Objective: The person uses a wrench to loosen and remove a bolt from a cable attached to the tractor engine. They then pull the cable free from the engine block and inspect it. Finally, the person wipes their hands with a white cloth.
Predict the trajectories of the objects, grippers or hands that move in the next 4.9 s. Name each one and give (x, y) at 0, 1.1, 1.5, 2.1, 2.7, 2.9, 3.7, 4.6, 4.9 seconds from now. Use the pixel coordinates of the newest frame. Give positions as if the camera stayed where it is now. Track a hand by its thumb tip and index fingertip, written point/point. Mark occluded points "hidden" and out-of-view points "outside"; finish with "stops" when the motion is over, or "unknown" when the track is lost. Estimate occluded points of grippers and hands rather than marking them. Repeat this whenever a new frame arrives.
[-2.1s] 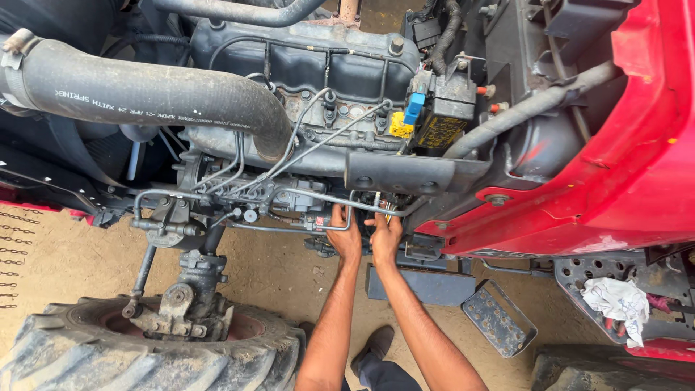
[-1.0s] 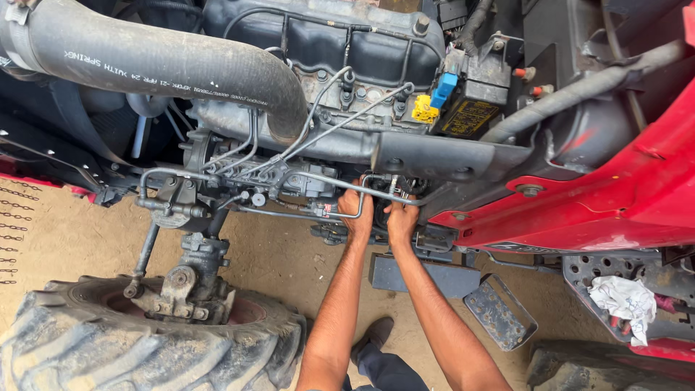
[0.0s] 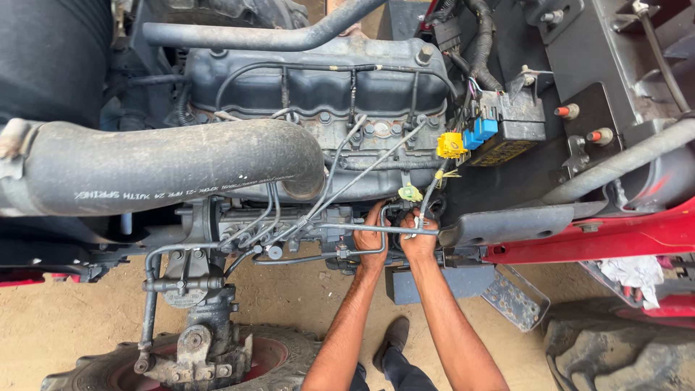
silver wrench: hidden (409, 230) (406, 227) (411, 234) (465, 287) (493, 294) (604, 239) (609, 235) (609, 235)
left hand: (380, 215)/(380, 201) (408, 224)/(411, 203) (403, 216)/(406, 201) (407, 227)/(404, 208) (468, 321)/(472, 305) (496, 323)/(501, 309) (519, 278)/(524, 268) (450, 215)/(444, 212) (486, 230)/(488, 224)
right hand: (421, 212)/(419, 215) (431, 203)/(428, 204) (427, 203)/(424, 206) (411, 245)/(407, 238) (480, 314)/(479, 300) (514, 318)/(514, 309) (646, 261)/(653, 250) (558, 214)/(553, 203) (560, 210)/(557, 209)

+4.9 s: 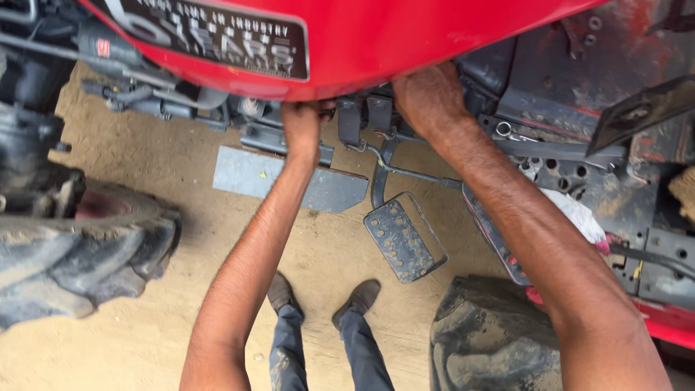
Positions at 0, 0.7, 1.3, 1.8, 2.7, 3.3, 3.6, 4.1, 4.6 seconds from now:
black cable with metal ends: hidden (373, 105) (341, 117) hidden hidden hidden hidden (339, 119) (347, 176)
left hand: (311, 95)/(321, 89) (306, 88)/(311, 79) (322, 92)/(331, 97) (214, 132)/(218, 107) (190, 18)/outside (154, 7)/outside (168, 94)/(180, 81) (325, 104)/(342, 105) (336, 157)/(346, 160)
right hand: (401, 76)/(399, 75) (411, 110)/(406, 98) (344, 91)/(345, 76) (293, 71)/(296, 51) (297, 69)/(307, 62) (288, 70)/(298, 65) (307, 120)/(317, 131) (339, 136)/(341, 134) (362, 199)/(360, 193)

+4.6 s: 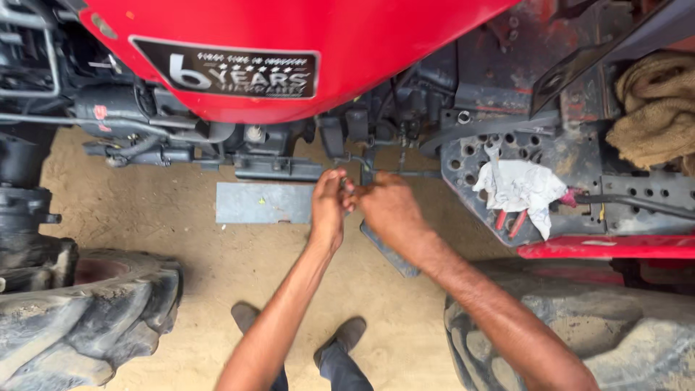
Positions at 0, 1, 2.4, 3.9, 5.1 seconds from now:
black cable with metal ends: (349, 190) (341, 183) outside (183, 366) outside
left hand: (335, 175)/(344, 176) (295, 234)/(303, 233) outside outside outside
right hand: (367, 207)/(364, 202) (355, 105)/(362, 109) (302, 317)/(310, 326) (352, 335)/(336, 323) (40, 304)/(46, 269)

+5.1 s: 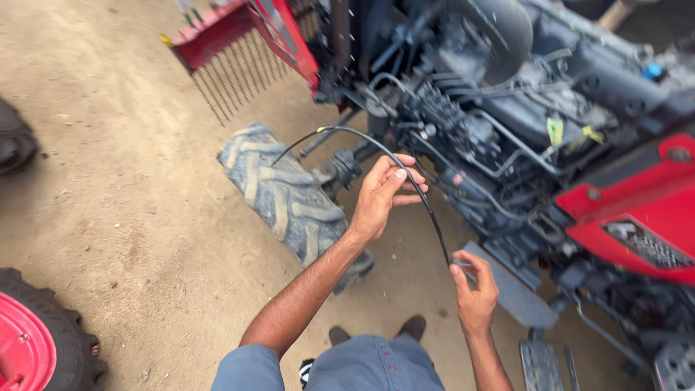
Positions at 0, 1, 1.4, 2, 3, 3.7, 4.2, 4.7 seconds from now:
black cable with metal ends: (396, 161) (318, 212) (325, 202) (312, 197) (317, 192) (130, 132) (169, 248) (169, 248)
left hand: (401, 171)/(411, 162) (324, 217)/(328, 213) (327, 203)/(329, 200) (376, 228)/(384, 229) (382, 226)/(391, 227) (174, 185)/(182, 182) (263, 310)/(236, 312) unknown
right hand: (453, 270)/(459, 255) (398, 264)/(384, 273) (437, 255)/(420, 268) (412, 262)/(411, 280) (415, 260)/(414, 276) (391, 289)/(391, 289) (383, 287)/(382, 283) (468, 338)/(464, 336)

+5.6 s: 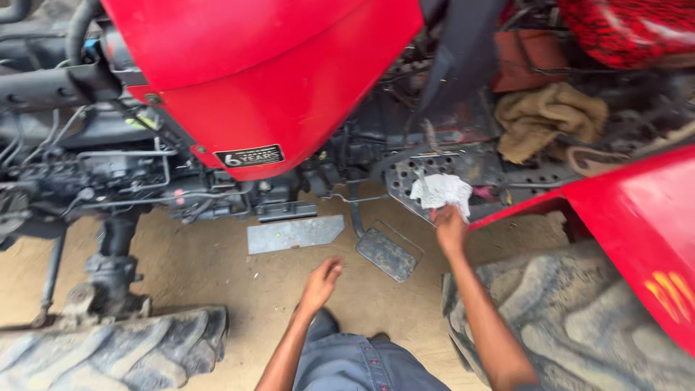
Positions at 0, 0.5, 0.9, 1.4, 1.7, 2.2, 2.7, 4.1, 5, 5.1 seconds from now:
white cloth: (441, 192) (449, 189) (492, 151) (403, 182) (389, 191) (347, 248) (259, 341) (210, 305) (198, 253) (185, 283)
left hand: (338, 269)/(339, 263) (371, 231)/(374, 228) (419, 186)/(422, 182) (381, 160)/(382, 150) (378, 177)/(356, 161) (352, 258)/(336, 234) (243, 337)/(230, 317) (184, 278)/(193, 266) (162, 281)/(173, 260) (150, 286)/(157, 269)
right hand: (436, 216)/(446, 206) (462, 186)/(463, 178) (513, 156)/(514, 149) (460, 156)/(416, 141) (428, 157)/(379, 143) (341, 200)/(311, 186) (194, 315)/(182, 282) (200, 316)/(200, 318) (202, 297)/(195, 296) (205, 299)/(206, 304)

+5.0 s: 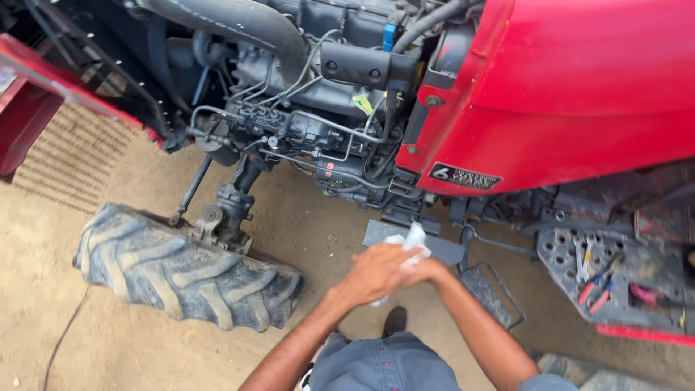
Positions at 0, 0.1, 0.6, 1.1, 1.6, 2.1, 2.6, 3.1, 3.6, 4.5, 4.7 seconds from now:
white cloth: (410, 245) (386, 264) (354, 294) (431, 249) (395, 258) (369, 261) (371, 262) (368, 260) (345, 271) (354, 286) (398, 281)
left hand: (412, 269)/(419, 252) (398, 267)/(399, 251) (371, 256)/(375, 269) (398, 264)/(419, 259) (399, 276)/(401, 269) (404, 273)/(415, 235) (386, 215)/(405, 201) (374, 208)/(397, 200) (401, 254)/(439, 250) (360, 292)/(369, 274) (387, 292)/(396, 269)
right hand: (387, 281)/(376, 276) (387, 285)/(380, 287) (425, 241)/(430, 219) (433, 242)/(430, 232) (394, 247)/(393, 240) (374, 257)/(371, 244) (384, 260)/(400, 230) (368, 265)/(379, 237) (391, 253)/(381, 243) (369, 263)/(361, 257) (405, 264)/(402, 251)

